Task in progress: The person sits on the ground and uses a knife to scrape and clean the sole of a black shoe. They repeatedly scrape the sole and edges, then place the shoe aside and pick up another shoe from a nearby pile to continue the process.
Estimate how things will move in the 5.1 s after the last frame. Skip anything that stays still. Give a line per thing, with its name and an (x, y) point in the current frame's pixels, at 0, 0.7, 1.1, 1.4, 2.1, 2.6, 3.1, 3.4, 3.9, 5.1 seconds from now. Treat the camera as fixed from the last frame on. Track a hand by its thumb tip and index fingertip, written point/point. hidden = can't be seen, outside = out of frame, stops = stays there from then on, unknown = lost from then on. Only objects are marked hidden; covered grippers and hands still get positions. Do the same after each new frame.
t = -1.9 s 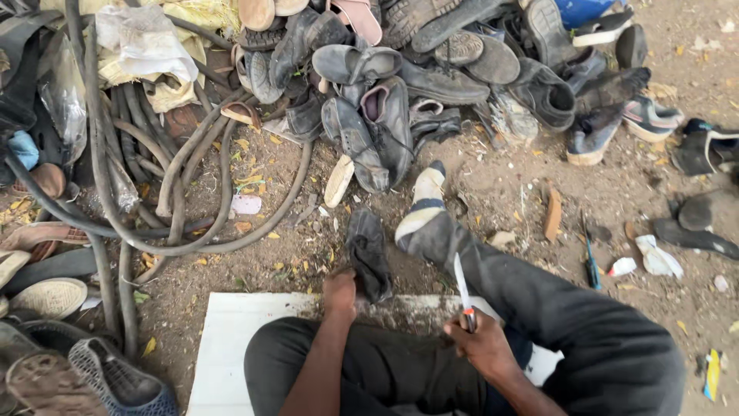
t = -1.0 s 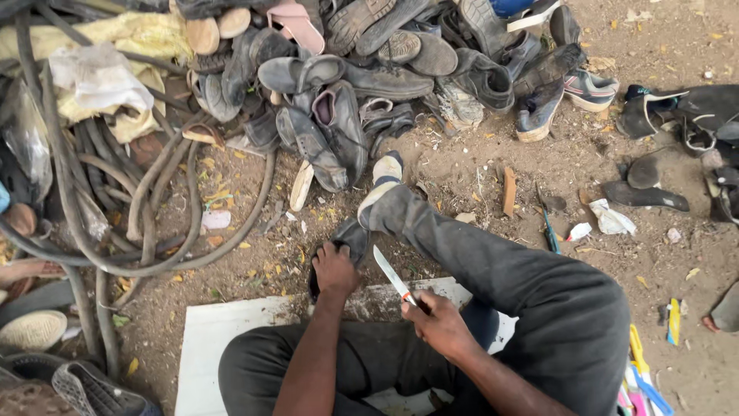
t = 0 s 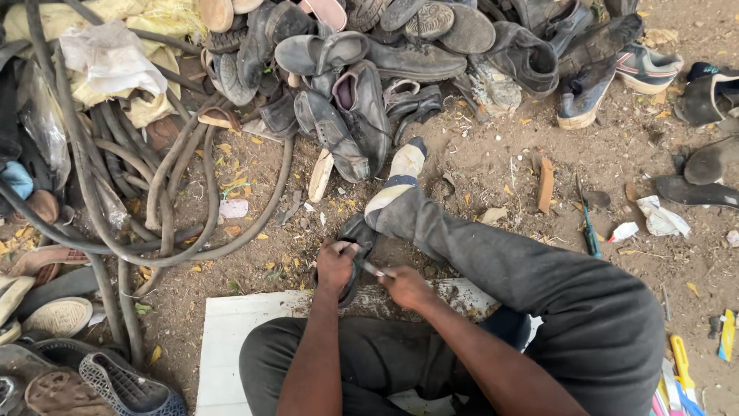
knife with orange and black handle: (374, 270) (385, 315) (382, 331) (392, 321) (425, 301) (409, 303) (404, 306) (424, 295) (404, 288) (399, 303)
worn black shoe: (350, 254) (359, 260) (359, 257) (355, 251) (377, 254) (388, 259) (391, 262) (372, 273) (364, 276) (385, 251)
left hand: (358, 245)/(352, 244) (362, 240)/(359, 241) (364, 255)/(354, 240) (356, 272)/(344, 276) (397, 290)/(386, 292) (407, 269)/(394, 272) (396, 296)/(391, 275) (395, 282)/(388, 279) (385, 255)/(378, 258) (386, 279)/(379, 275)
right hand: (377, 277)/(378, 276) (386, 321)/(386, 313) (393, 346)/(397, 345) (414, 335)/(413, 332) (432, 316)/(434, 306) (405, 317)/(407, 315) (400, 310)/(405, 311) (425, 308)/(434, 307) (408, 305)/(412, 301) (405, 314)/(407, 306)

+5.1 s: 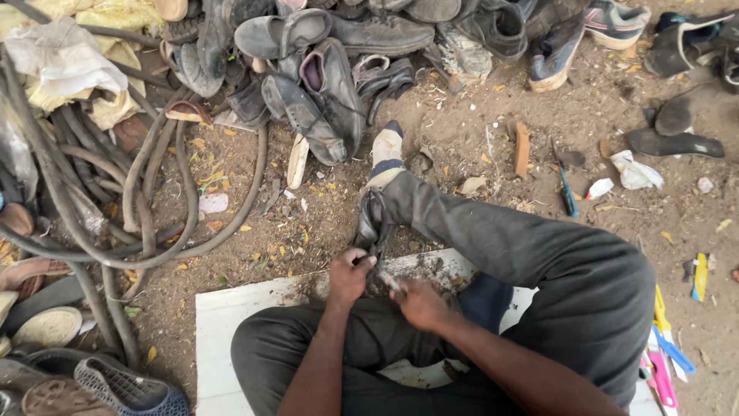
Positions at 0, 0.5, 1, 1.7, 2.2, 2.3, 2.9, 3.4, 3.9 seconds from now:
knife with orange and black handle: (389, 281) (416, 306) (395, 295) (375, 282) (370, 284) (367, 285) (349, 286) (380, 326) (449, 244)
worn black shoe: (371, 231) (384, 241) (378, 238) (337, 284) (327, 289) (330, 291) (325, 308) (299, 295) (269, 234)
left hand: (374, 259)/(367, 256) (394, 261)/(392, 260) (377, 256)/(383, 261) (349, 310)/(332, 297) (346, 320)/(349, 305) (343, 316)/(339, 305) (345, 331)/(338, 323) (332, 314)/(310, 303) (266, 252)/(266, 254)
right hand: (395, 291)/(397, 282) (413, 316)/(416, 310) (391, 311)/(398, 313) (389, 322)/(387, 290) (384, 326)/(382, 290) (382, 322)/(378, 286) (375, 332)/(368, 293) (380, 337)/(377, 304) (446, 276)/(447, 256)

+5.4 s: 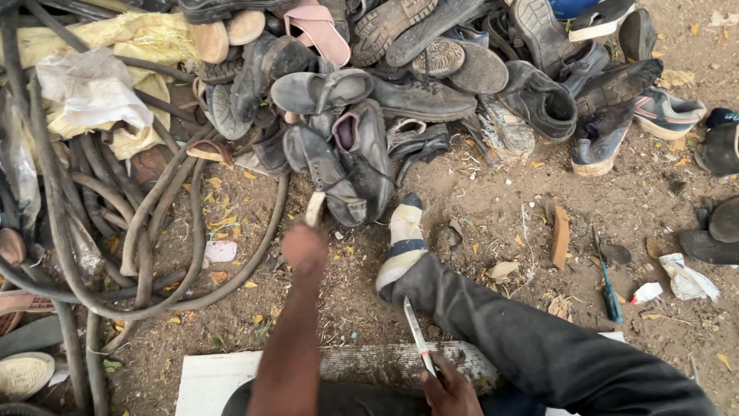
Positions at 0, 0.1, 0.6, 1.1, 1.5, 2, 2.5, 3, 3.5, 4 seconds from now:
knife with orange and black handle: (419, 339) (416, 335) (419, 337) (415, 340) (405, 338) (423, 334) (410, 350) (401, 334) (405, 327) (400, 330)
dusty black lace-up shoe: (324, 176) (324, 176) (324, 176) (331, 233) (324, 285) (333, 309) (360, 287) (360, 294) stops
cream-soled sandal: (314, 211) (306, 226) (196, 340) hidden hidden hidden hidden hidden hidden hidden
left hand: (317, 226)/(305, 222) (305, 248)/(296, 258) outside/(158, 405) (366, 256)/(367, 207) (279, 258)/(292, 262) (352, 298)/(316, 306) (376, 296)/(351, 270) (375, 301)/(360, 284) (372, 306)/(355, 284) (376, 311)/(359, 288)
right hand: (429, 370)/(429, 358) (423, 370)/(420, 363) (423, 378)/(420, 356) (425, 373)/(425, 361) (412, 372)/(412, 358) (429, 369)/(426, 350) (421, 372)/(419, 351) (416, 353)/(414, 330) (430, 337)/(421, 326) (420, 334)/(414, 329)

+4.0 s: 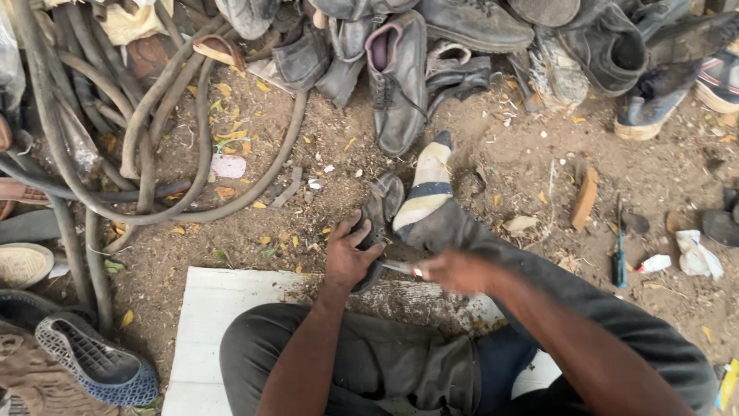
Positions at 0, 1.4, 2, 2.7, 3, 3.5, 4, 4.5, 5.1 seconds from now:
knife with orange and black handle: (404, 268) (402, 296) (400, 312) (404, 301) (407, 293) (405, 280) (399, 277) (392, 282) (397, 291)
dusty black lace-up shoe: (375, 229) (376, 227) (377, 223) (370, 207) (368, 204) (358, 202) (356, 204) (356, 205) (358, 197)
left hand: (382, 247)/(368, 222) (383, 246)/(367, 225) (388, 236)/(368, 220) (387, 212)/(367, 204) (397, 219)/(364, 201) (390, 237)/(376, 244) (385, 236)/(378, 247) (380, 233)/(377, 240) (384, 240)/(384, 218)
right hand: (425, 274)/(417, 269) (406, 314)/(406, 305) (405, 326)/(403, 325) (401, 312)/(402, 303) (406, 301)/(408, 288) (407, 293)/(406, 277) (399, 299)/(401, 286) (392, 296)/(394, 284) (401, 307)/(401, 291)

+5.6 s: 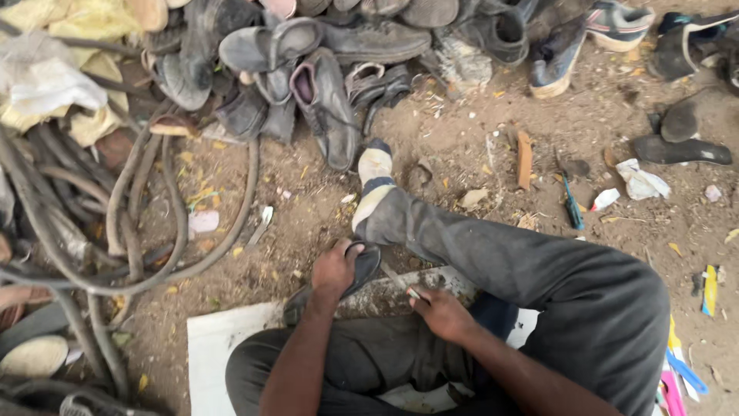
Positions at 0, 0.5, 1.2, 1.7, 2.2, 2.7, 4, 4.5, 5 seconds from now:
knife with orange and black handle: (403, 285) (397, 274) (398, 284) (383, 295) (362, 313) (374, 281) (375, 325) (411, 309) (407, 318)
dusty black lace-up shoe: (335, 282) (332, 283) (331, 285) (332, 284) (334, 277) (337, 257) (344, 252) (359, 255) (354, 261)
left hand: (359, 245)/(350, 247) (352, 243)/(346, 246) (359, 250)/(357, 248) (351, 248)/(349, 246) (343, 236)/(339, 234) (366, 246)/(320, 234) (364, 271)/(333, 281) (379, 256)/(347, 260) (359, 256)/(351, 265)
right hand: (411, 299)/(408, 290) (406, 292)/(405, 280) (409, 303)/(406, 291) (391, 303)/(389, 291) (365, 328)/(368, 326) (375, 290)/(374, 283) (375, 335)/(375, 323) (410, 317)/(410, 308) (413, 342)/(412, 327)

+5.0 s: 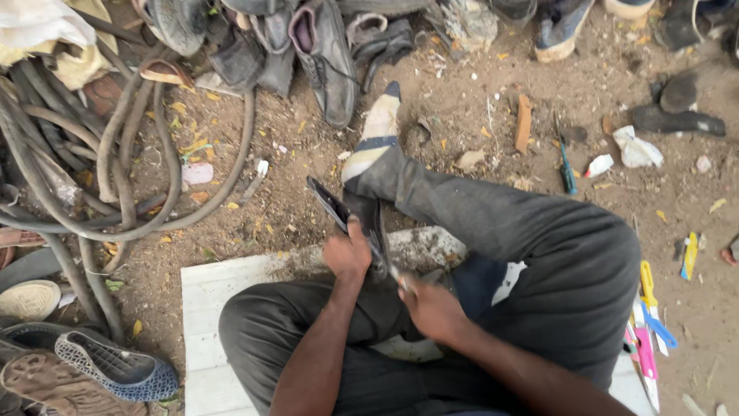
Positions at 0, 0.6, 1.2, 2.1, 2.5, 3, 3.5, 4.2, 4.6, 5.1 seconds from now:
knife with orange and black handle: (398, 277) (405, 297) (411, 293) (425, 292) (402, 299) (400, 265) (387, 274) (345, 263) (356, 281) (365, 288)
dusty black lace-up shoe: (349, 222) (350, 228) (354, 231) (361, 237) (349, 242) (325, 253) (320, 262) (306, 272) (297, 306) (301, 341)
left hand: (354, 217)/(345, 227) (347, 223)/(358, 238) (351, 225)/(363, 241) (355, 240)/(365, 238) (379, 249)/(362, 246) (361, 263)/(361, 264) (362, 278)/(349, 272) (352, 282)/(352, 281) (348, 297)/(352, 303) (353, 323)/(356, 328)
right hand: (404, 300)/(403, 286) (401, 309)/(403, 292) (408, 311)/(415, 293) (428, 320)/(434, 299) (408, 318)/(406, 291) (411, 286)/(405, 266) (397, 291)/(391, 277) (362, 277)/(351, 259) (384, 299)/(373, 280) (389, 307)/(379, 291)

